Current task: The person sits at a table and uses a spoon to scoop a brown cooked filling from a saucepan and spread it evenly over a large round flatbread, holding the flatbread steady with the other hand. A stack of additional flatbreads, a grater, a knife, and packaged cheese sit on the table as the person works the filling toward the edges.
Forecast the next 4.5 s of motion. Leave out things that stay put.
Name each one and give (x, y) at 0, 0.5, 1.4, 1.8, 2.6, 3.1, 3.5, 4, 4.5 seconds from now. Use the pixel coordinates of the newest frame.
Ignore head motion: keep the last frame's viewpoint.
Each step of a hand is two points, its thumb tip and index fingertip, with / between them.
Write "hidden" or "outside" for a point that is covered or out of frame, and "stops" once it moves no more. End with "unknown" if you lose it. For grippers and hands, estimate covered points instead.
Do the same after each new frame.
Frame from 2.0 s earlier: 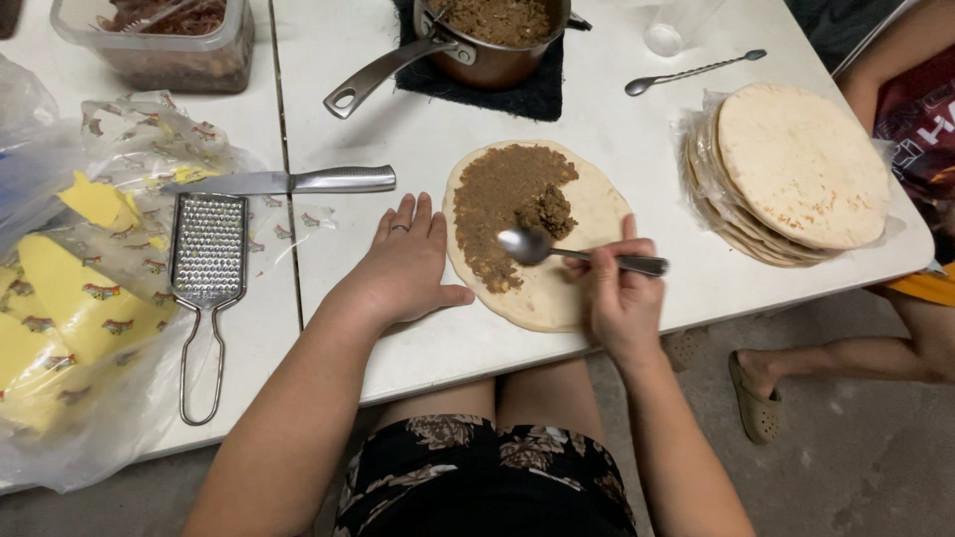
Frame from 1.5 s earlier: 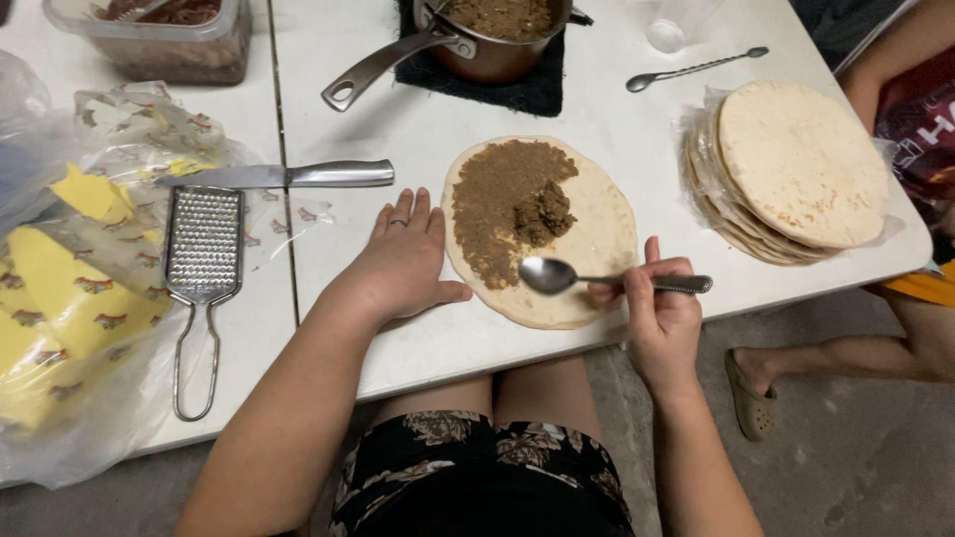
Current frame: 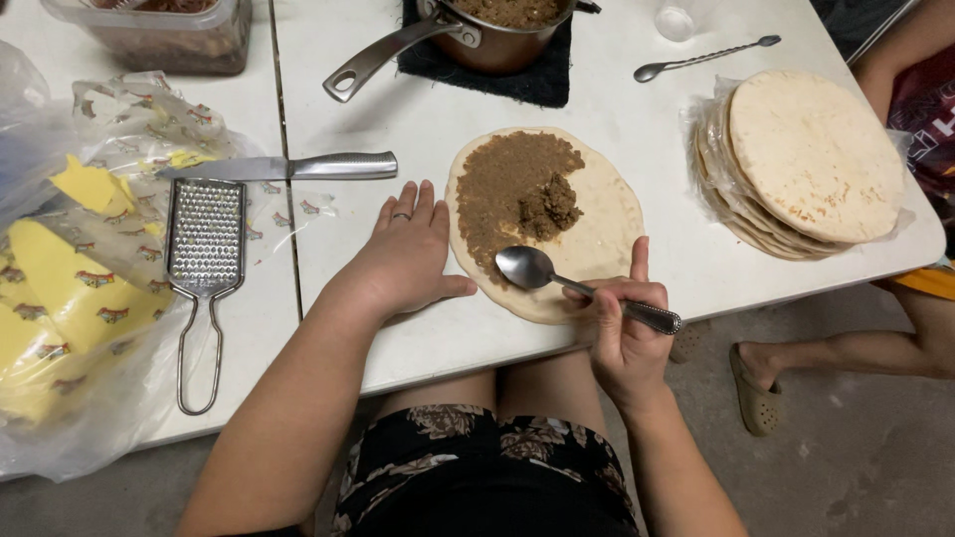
metal tablespoon: (582, 291) (600, 270) (623, 274) (631, 237) (625, 275) (612, 294) (611, 292) (629, 290) (626, 287)
right hand: (599, 289)/(604, 294) (628, 256)/(631, 267) (655, 256)/(651, 272) (671, 222)/(666, 234) (654, 258)/(646, 269) (641, 276)/(643, 284) (639, 273)/(638, 282) (663, 273)/(662, 281) (657, 272)/(659, 279)

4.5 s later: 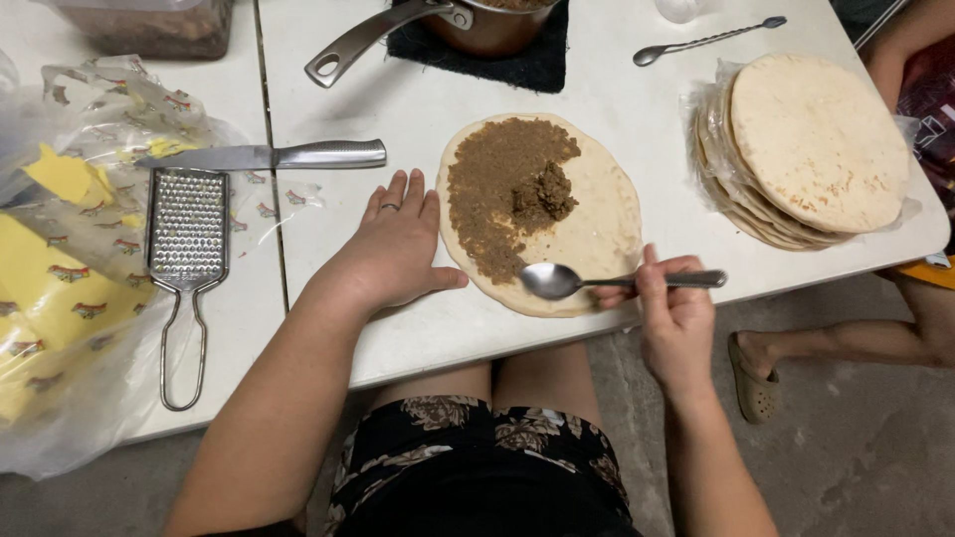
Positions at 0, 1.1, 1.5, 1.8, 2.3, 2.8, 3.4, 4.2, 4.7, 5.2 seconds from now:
metal tablespoon: (616, 280) (599, 253) (602, 248) (577, 250) (596, 238) (615, 247) (606, 245) (657, 223) (673, 229) (605, 227)
round flatbread topped with brown filling: (540, 213) (540, 213) (540, 213) (540, 213) (540, 213) (540, 213) (540, 213) (560, 217) (547, 206) (547, 206)
right hand: (648, 265)/(650, 273) (639, 240)/(636, 248) (624, 240)/(628, 247) (609, 238)/(612, 246) (613, 228)/(619, 237) (640, 233)/(641, 245) (627, 235)/(630, 245) (731, 203)/(712, 220) (723, 214)/(716, 226) (650, 210)/(642, 220)

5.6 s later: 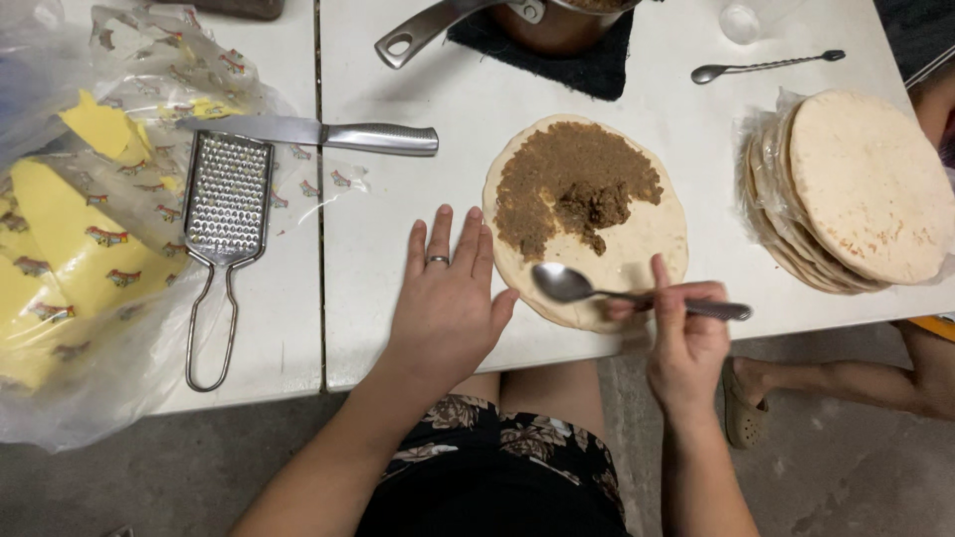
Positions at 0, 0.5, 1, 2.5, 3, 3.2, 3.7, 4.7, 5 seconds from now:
metal tablespoon: (633, 298) (625, 286) (629, 281) (617, 267) (698, 280) (664, 293) (604, 296) (595, 284) (638, 283)
right hand: (668, 286)/(667, 294) (665, 273)/(661, 283) (661, 269)/(658, 274) (650, 254)/(646, 265) (742, 271)/(738, 279) (699, 282)/(687, 289) (635, 282)/(632, 290) (615, 281)/(610, 288) (670, 268)/(671, 280)

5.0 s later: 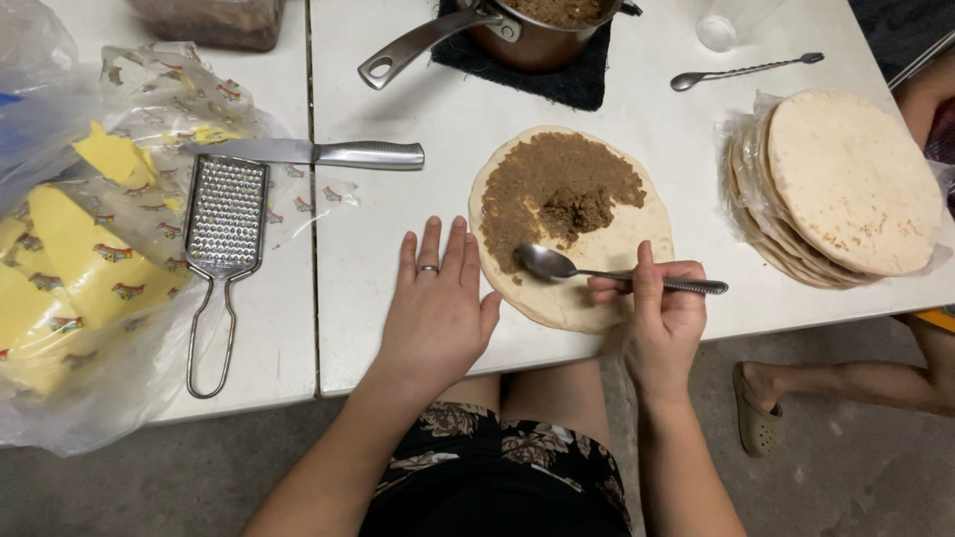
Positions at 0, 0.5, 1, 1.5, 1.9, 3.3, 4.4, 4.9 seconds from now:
metal tablespoon: (615, 276) (607, 274) (599, 286) (574, 267) (611, 267) (631, 271) (592, 248) (629, 278)
left hand: (494, 295)/(466, 236) (495, 294)/(465, 237) (495, 294)/(466, 236) (497, 294)/(467, 236) (496, 293)/(467, 236) (549, 317)/(481, 225) stops
right hand: (644, 260)/(646, 271) (629, 262)/(636, 270) (619, 277)/(626, 283) (599, 262)/(602, 270) (634, 256)/(638, 266) (656, 258)/(659, 270) (610, 242)/(610, 249) (660, 265)/(655, 276)

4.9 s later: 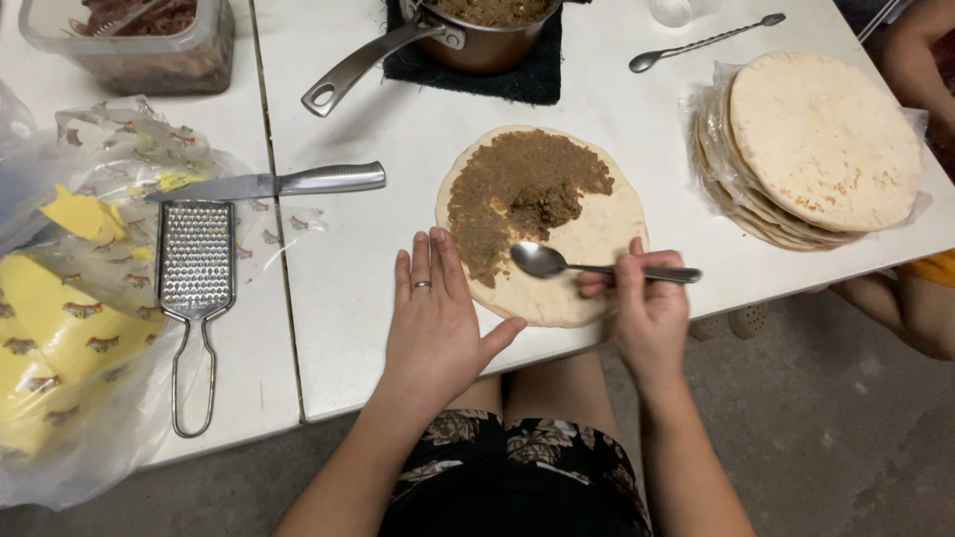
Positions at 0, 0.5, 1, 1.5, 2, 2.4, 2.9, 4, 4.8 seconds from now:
metal tablespoon: (600, 268) (618, 255) (598, 280) (613, 256) (585, 245) (584, 250) (587, 241) (594, 258) (679, 257)
right hand: (628, 251)/(625, 263) (659, 236)/(654, 244) (629, 257)/(622, 269) (641, 230)/(636, 243) (613, 227)/(610, 237) (609, 237)/(612, 246) (613, 230)/(611, 239) (624, 243)/(621, 252) (721, 257)/(728, 256)

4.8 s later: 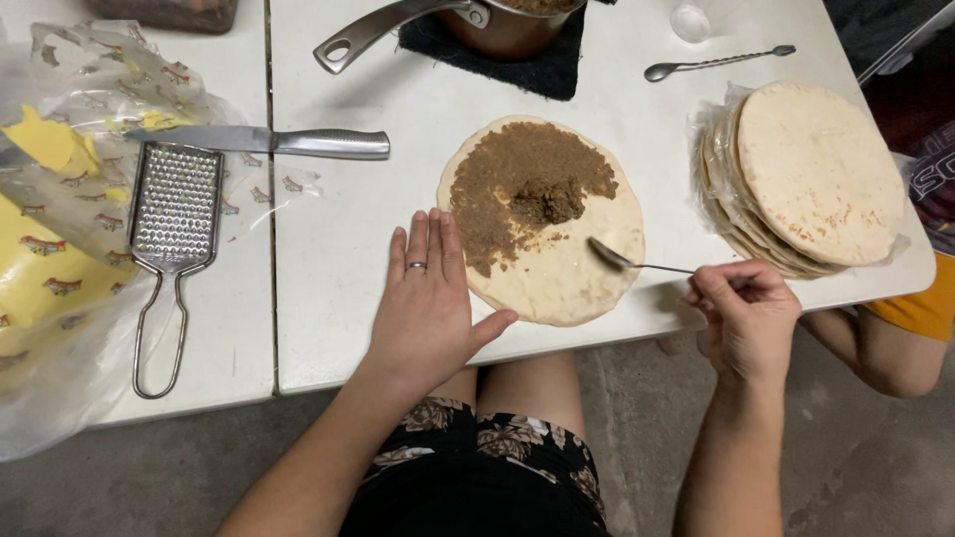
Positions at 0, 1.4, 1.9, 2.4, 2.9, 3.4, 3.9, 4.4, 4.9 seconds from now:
metal tablespoon: (666, 268) (610, 230) (589, 253) (589, 288) (589, 284) (584, 279) (621, 237) (579, 276) (580, 294)
right hand: (706, 274)/(713, 274) (643, 231)/(626, 226) (611, 259)/(606, 255) (610, 279)/(598, 274) (615, 279)/(598, 274) (600, 281)/(596, 274) (649, 240)/(635, 242) (614, 281)/(598, 275) (608, 290)/(590, 283)

